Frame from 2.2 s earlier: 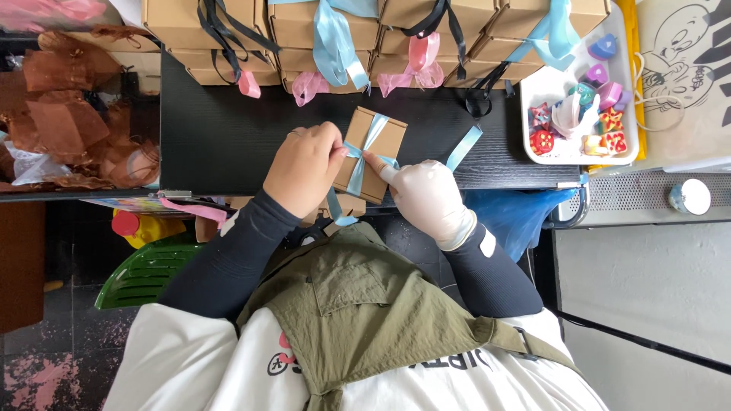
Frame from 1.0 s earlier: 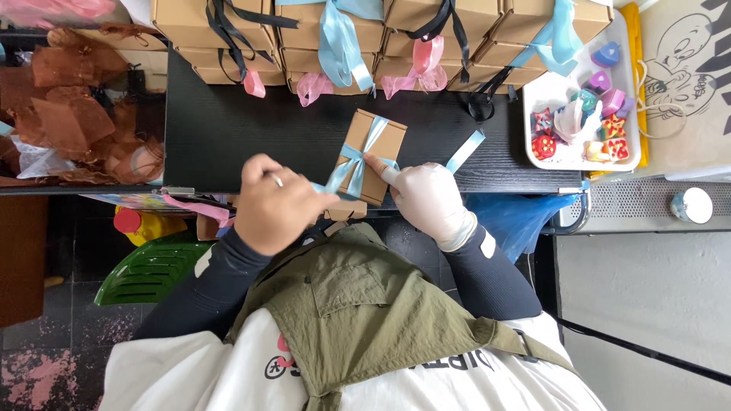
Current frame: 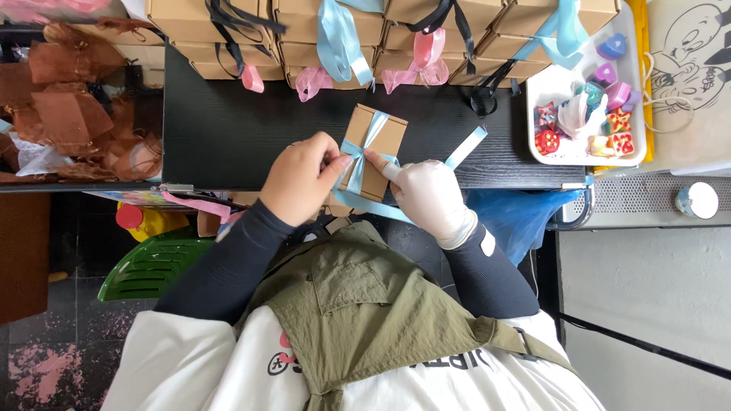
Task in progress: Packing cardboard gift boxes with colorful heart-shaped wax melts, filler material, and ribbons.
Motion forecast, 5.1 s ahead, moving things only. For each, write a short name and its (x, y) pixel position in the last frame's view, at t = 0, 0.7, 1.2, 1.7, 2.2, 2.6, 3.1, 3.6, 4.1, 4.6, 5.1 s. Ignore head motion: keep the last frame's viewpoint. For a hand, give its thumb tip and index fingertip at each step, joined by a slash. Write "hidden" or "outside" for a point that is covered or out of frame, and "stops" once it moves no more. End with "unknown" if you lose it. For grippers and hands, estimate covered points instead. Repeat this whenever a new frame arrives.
small closed cardboard gift box: (370, 153) (368, 155) (367, 157) (374, 155) (377, 159) (378, 163) (376, 160) (376, 165) (380, 172) (375, 167) (375, 167)
light blue satin ribbon: (361, 153) (359, 156) (366, 153) (364, 152) (374, 161) (381, 168) (368, 172) (374, 165) (378, 163) (377, 167) (374, 170)
left hand: (348, 160)/(330, 158) (307, 198)/(311, 200) (365, 156)/(383, 144) (361, 153)/(351, 142) (365, 158)/(353, 147) (372, 167)/(375, 150) (371, 170)/(348, 107) (367, 161)/(374, 154) (379, 170)/(379, 162) (375, 174)/(360, 129) (329, 171)/(306, 126)
right hand: (401, 182)/(368, 145) (396, 181)/(368, 149) (394, 182)/(371, 153) (402, 181)/(375, 151) (422, 169)/(426, 159) (424, 133)/(417, 150) (357, 185)/(366, 178) (393, 186)/(405, 184) (384, 169)/(402, 166) (377, 175)/(382, 155) (412, 161)/(423, 170)

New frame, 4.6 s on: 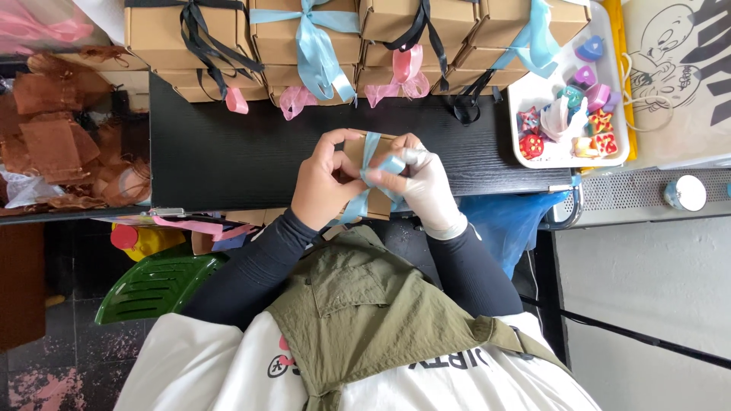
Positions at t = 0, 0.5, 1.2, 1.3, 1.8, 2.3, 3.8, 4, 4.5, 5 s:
small closed cardboard gift box: (370, 175) (370, 175) (371, 175) (370, 175) (375, 171) (373, 166) (329, 49) (354, 11) stops
light blue satin ribbon: (371, 175) (369, 177) (369, 177) (368, 178) (374, 173) (371, 168) (336, 34) (373, 11) stops
left hand: (370, 182)/(354, 138) (325, 180)/(300, 137) (328, 184)/(322, 162) (327, 180)/(323, 165) (332, 182)/(329, 175) (343, 191)/(324, 147) (374, 78)/(308, 30) (362, 81)/(284, 31) (281, 119)/(264, 104) (282, 126)/(264, 108)
right hand: (372, 182)/(376, 162) (407, 167)/(418, 176) (410, 184)/(423, 181) (419, 177)/(430, 182) (468, 152)/(456, 157) (449, 152)/(436, 162) (438, 179)/(432, 172) (446, 183)/(444, 189) (379, 199)/(376, 197) (368, 190)/(365, 189)

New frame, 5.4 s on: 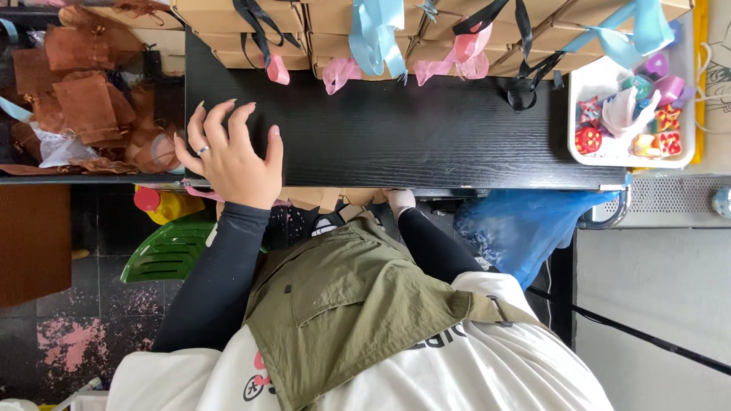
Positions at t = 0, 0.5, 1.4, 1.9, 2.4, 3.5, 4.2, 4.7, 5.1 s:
open cardboard box with hinged lid: hidden hidden (430, 219) (384, 106) (392, 109) stops
clump of blue and white shredded paper: hidden hidden hidden hidden hidden hidden (477, 217) (573, 227) (507, 219)
blue plastic bag: (522, 228) (522, 228) (522, 228) (522, 228) (522, 228) (515, 216) (535, 220) (526, 223) (541, 215)
left hand: (272, 133)/(251, 109) (277, 134)/(256, 116) (401, 238)/(406, 228) (357, 135)/(363, 102) (391, 226)/(398, 225) (425, 215)/(440, 196) (435, 223)/(435, 209) (435, 229)/(444, 201) (443, 223)/(444, 211)
right hand: (375, 188)/(370, 185) (391, 191)/(386, 188) (465, 216)/(447, 210) (529, 198)/(514, 215) (495, 213)/(491, 216) (417, 211)/(417, 207) (476, 212)/(473, 201) (582, 233)/(572, 215) (512, 215)/(488, 216)

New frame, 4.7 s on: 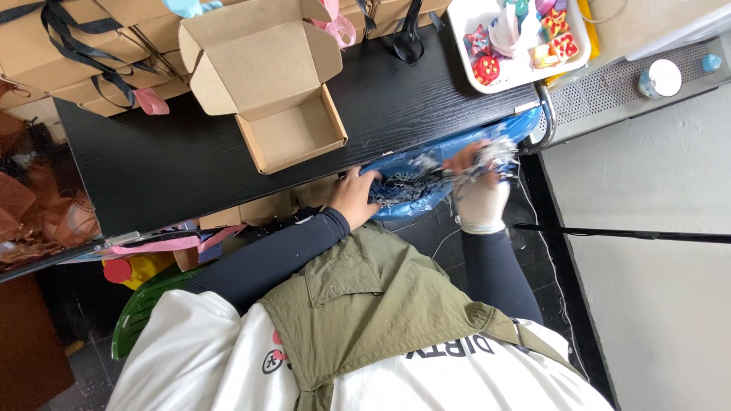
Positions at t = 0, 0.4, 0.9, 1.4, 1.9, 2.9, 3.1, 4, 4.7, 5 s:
clump of blue and white shredded paper: (489, 160) (430, 173) (398, 191) (449, 176) (427, 177) (563, 188) (473, 176) (425, 161) (329, 193) (311, 189)
blue plastic bag: (440, 171) (450, 158) (445, 158) (437, 159) (453, 158) (441, 166) (420, 164) (375, 179) stops
left hand: (378, 206)/(377, 176) (384, 198)/(382, 186) (377, 197)/(375, 188) (373, 200)/(372, 192) (387, 211)/(398, 198) (374, 201)/(394, 174) (404, 219)/(416, 196) (377, 172)/(401, 176) (307, 152)/(323, 150) (287, 125)/(312, 140)
right hand: (497, 162)/(485, 148) (432, 168)/(413, 176) (418, 192)/(404, 171) (435, 173)/(423, 166) (432, 167)/(422, 165) (579, 174)/(545, 177) (485, 164)/(462, 179) (435, 152)/(419, 166) (332, 198)/(330, 177) (312, 240)/(296, 192)

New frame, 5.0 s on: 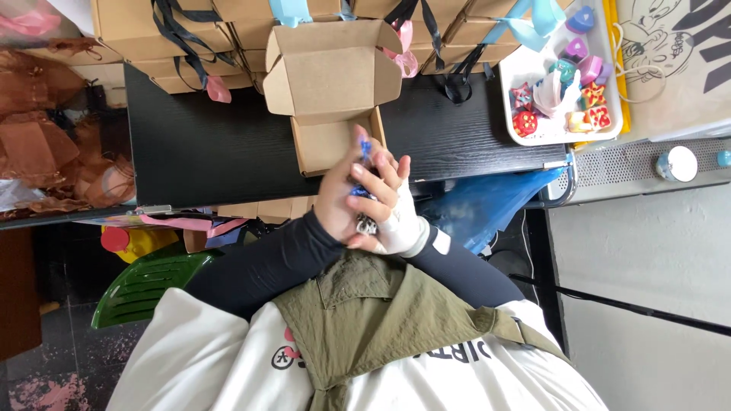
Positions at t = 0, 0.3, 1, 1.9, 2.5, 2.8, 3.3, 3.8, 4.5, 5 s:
open cardboard box with hinged lid: (336, 113) (336, 113) (336, 113) (336, 113) (336, 113) (332, 112) (334, 114) (333, 115) (343, 115) (352, 121)
clump of blue and white shredded paper: (364, 194) (369, 188) (381, 170) (350, 152) (327, 140) (329, 125) (342, 139) (345, 138) (342, 140) (355, 148)
left hand: (350, 130)/(371, 149) (375, 154)/(403, 135) (353, 154)/(391, 146) (305, 134)/(334, 107) (300, 142)/(309, 128) (341, 183)/(320, 156) (335, 190)/(328, 149) (346, 186)/(317, 160) (346, 180)/(326, 159) (354, 183)/(342, 150)
right hand: (353, 242)/(351, 193) (368, 187)/(353, 168) (361, 180)/(350, 156) (332, 245)/(329, 171) (375, 173)/(374, 159) (338, 181)/(342, 153) (357, 193)/(364, 154) (353, 196)/(361, 155) (355, 196)/(375, 156) (365, 185)/(376, 159)

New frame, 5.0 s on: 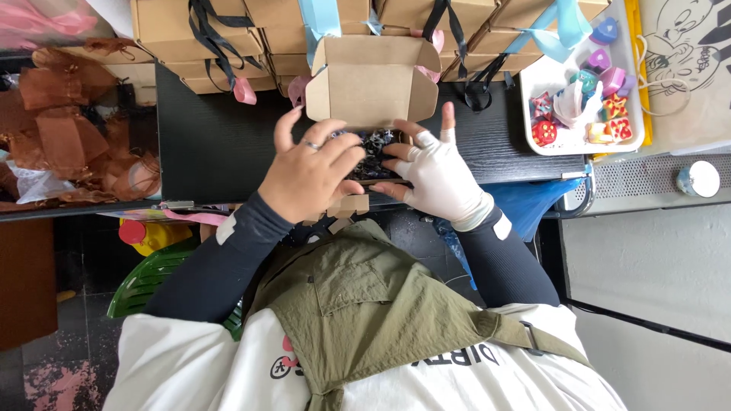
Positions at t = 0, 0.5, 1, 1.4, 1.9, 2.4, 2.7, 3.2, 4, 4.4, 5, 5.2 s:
clump of blue and white shredded paper: (371, 153) (372, 147) (367, 150) (361, 153) (351, 155) (349, 147) (368, 154) stops
crumpled white tissue: (576, 105) (576, 105) (576, 105) (576, 105) (576, 105) (576, 105) (576, 105) (579, 110) (629, 89) (661, 75) (395, 190) (391, 178)
pink cube-shaped wax melt: (613, 80) (613, 80) (613, 80) (613, 80) (613, 80) (613, 80) (613, 80) (613, 80) (614, 81) (608, 84) (363, 203) (361, 210)
left hand: (368, 188)/(357, 155) (379, 198)/(365, 164) (367, 186)/(352, 162) (351, 183)/(329, 164) (323, 170)/(314, 156) (330, 182)/(327, 167) (338, 183)/(341, 177) (349, 187)/(347, 165) (344, 190)/(338, 164) (325, 174)/(325, 165) (375, 235)/(383, 197) (365, 234)/(373, 194)
right hand: (378, 190)/(391, 165) (382, 195)/(389, 164) (379, 195)/(390, 163) (380, 202)/(395, 167) (367, 190)/(375, 166) (338, 200)/(348, 167) (526, 116)/(536, 115) (562, 121)/(575, 117) (601, 88)/(626, 76) (619, 118)/(629, 90) (400, 221)/(364, 210) (382, 248)/(375, 210)

